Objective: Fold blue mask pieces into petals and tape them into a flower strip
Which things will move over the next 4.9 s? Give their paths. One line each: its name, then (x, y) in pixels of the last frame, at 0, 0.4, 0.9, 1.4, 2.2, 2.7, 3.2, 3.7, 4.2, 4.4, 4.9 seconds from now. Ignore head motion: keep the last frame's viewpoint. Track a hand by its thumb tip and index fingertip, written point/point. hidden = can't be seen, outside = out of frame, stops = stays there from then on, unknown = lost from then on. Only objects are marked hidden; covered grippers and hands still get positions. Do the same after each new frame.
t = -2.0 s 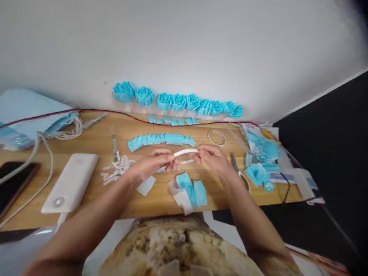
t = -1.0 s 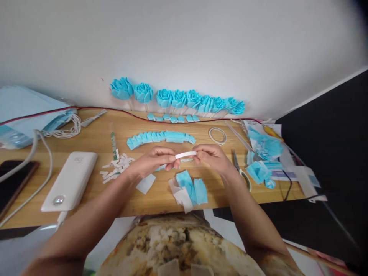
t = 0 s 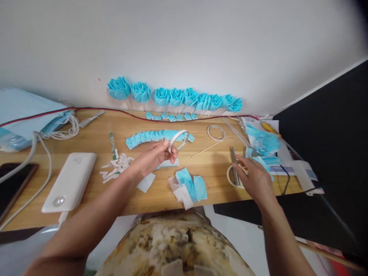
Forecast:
thin white tape roll: (179, 140) (177, 140) (179, 141) (179, 140) (184, 144) (185, 146) (181, 142) (180, 144) (185, 147) (185, 148) (187, 150)
white-handled scissors: (235, 168) (236, 168) (228, 177) (200, 188) (198, 173) (203, 170) (195, 190) (204, 176) (203, 173) (204, 174) (213, 176)
left hand: (169, 140)/(175, 153) (167, 139)/(177, 153) (167, 141)/(180, 152) (168, 143)/(182, 151) (176, 158)/(188, 156) (179, 159)/(185, 161) (177, 149)/(174, 158) (174, 148)/(176, 160) (181, 159)/(182, 164) (182, 159)/(182, 164) (180, 160)/(177, 167)
right hand: (234, 164)/(233, 156) (233, 172)/(237, 162) (237, 198)/(212, 165) (216, 204)/(182, 182) (207, 179)/(179, 172) (205, 177)/(181, 171) (196, 198)/(174, 189) (211, 181)/(188, 177) (206, 174)/(185, 176) (205, 171)/(186, 176) (211, 175)/(190, 175)

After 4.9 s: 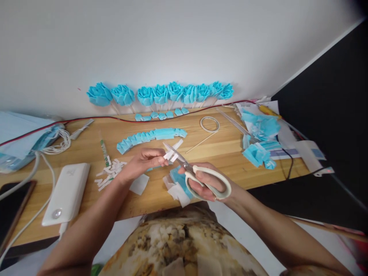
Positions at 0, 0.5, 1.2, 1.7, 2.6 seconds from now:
thin white tape roll: (175, 147) (189, 139) (198, 132) stops
white-handled scissors: (194, 172) (237, 157) (251, 157) (249, 162) (224, 158)
wooden skewer: (201, 143) (201, 143) (206, 140) (165, 123) (103, 158)
left hand: (166, 159)/(166, 166) (189, 148)/(184, 153) (192, 147)/(189, 148) (144, 142)/(141, 146) (92, 180)/(92, 184)
right hand: (196, 171)/(178, 173) (237, 162)/(224, 149) (263, 156)/(244, 150) (266, 157)/(245, 163) (234, 154)/(226, 159)

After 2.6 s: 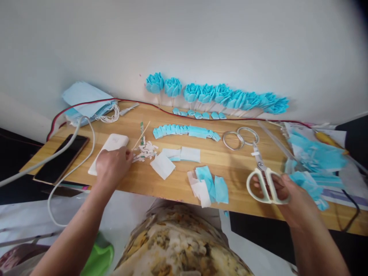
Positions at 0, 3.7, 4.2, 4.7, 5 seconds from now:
white-handled scissors: (263, 174) (254, 175) stops
wooden skewer: (141, 136) (137, 143) stops
blue and white mask piece: (190, 154) (196, 143) (201, 138) (203, 141) (201, 146)
right hand: (278, 174)/(263, 177) (203, 144)/(201, 136) (206, 140)/(205, 127) (211, 140)/(206, 138) (211, 149)/(206, 154)

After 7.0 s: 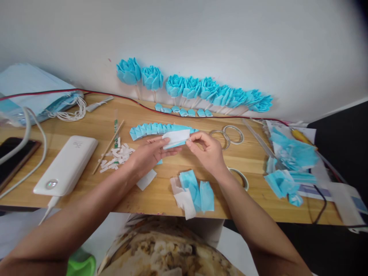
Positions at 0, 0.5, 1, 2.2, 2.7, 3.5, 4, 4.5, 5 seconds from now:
blue and white mask piece: (177, 139) (178, 139) (177, 138) (182, 151) (182, 154) (175, 141) (174, 137) (175, 138) (176, 140)
left hand: (172, 138)/(177, 138) (173, 138)/(177, 141) (173, 144)/(173, 128) unknown
right hand: (187, 142)/(188, 143) (188, 142)/(190, 135) (185, 145)/(186, 130) (182, 148)/(181, 128) (181, 152)/(177, 133) (185, 151)/(173, 145) (182, 147)/(181, 148) (182, 145)/(184, 145) (182, 146)/(179, 137)

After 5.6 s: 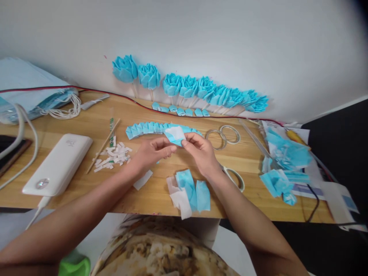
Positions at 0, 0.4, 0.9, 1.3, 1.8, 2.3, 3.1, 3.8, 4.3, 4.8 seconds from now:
blue and white mask piece: (175, 136) (176, 138) (176, 140) (177, 150) (176, 150) (175, 145) (176, 146) stops
left hand: (178, 146)/(174, 149) (173, 143)/(169, 149) (173, 142)/(169, 152) (177, 150)/(172, 156) (174, 146)/(170, 154) (173, 142)/(166, 155) (172, 145)/(168, 153) stops
right hand: (181, 141)/(179, 140) (175, 147)/(176, 146) (176, 146)/(181, 149) (177, 145)/(177, 142) (181, 144)/(179, 141) (182, 143)/(182, 130) (184, 140)/(179, 135) (183, 141)/(181, 143) (180, 142)/(182, 146) (181, 143)/(181, 141)

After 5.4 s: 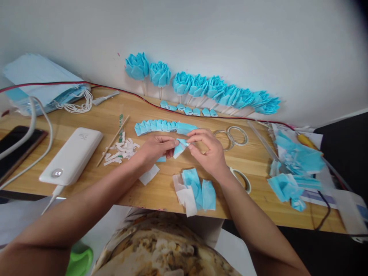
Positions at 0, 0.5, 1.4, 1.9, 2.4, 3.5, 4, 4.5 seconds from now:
left hand: (181, 142)/(176, 150) (182, 140)/(177, 149) (180, 140)/(177, 148) (182, 139)/(177, 147) (181, 138)/(173, 150) (178, 134)/(176, 147) (182, 141)/(176, 149) (184, 140)/(179, 146)
right hand: (190, 144)/(187, 144) (190, 143)/(186, 144) (187, 141)/(182, 145) (184, 144)/(184, 149) (183, 145)/(184, 149) (183, 147)/(186, 151) (181, 150)/(188, 155) (184, 147)/(188, 152)

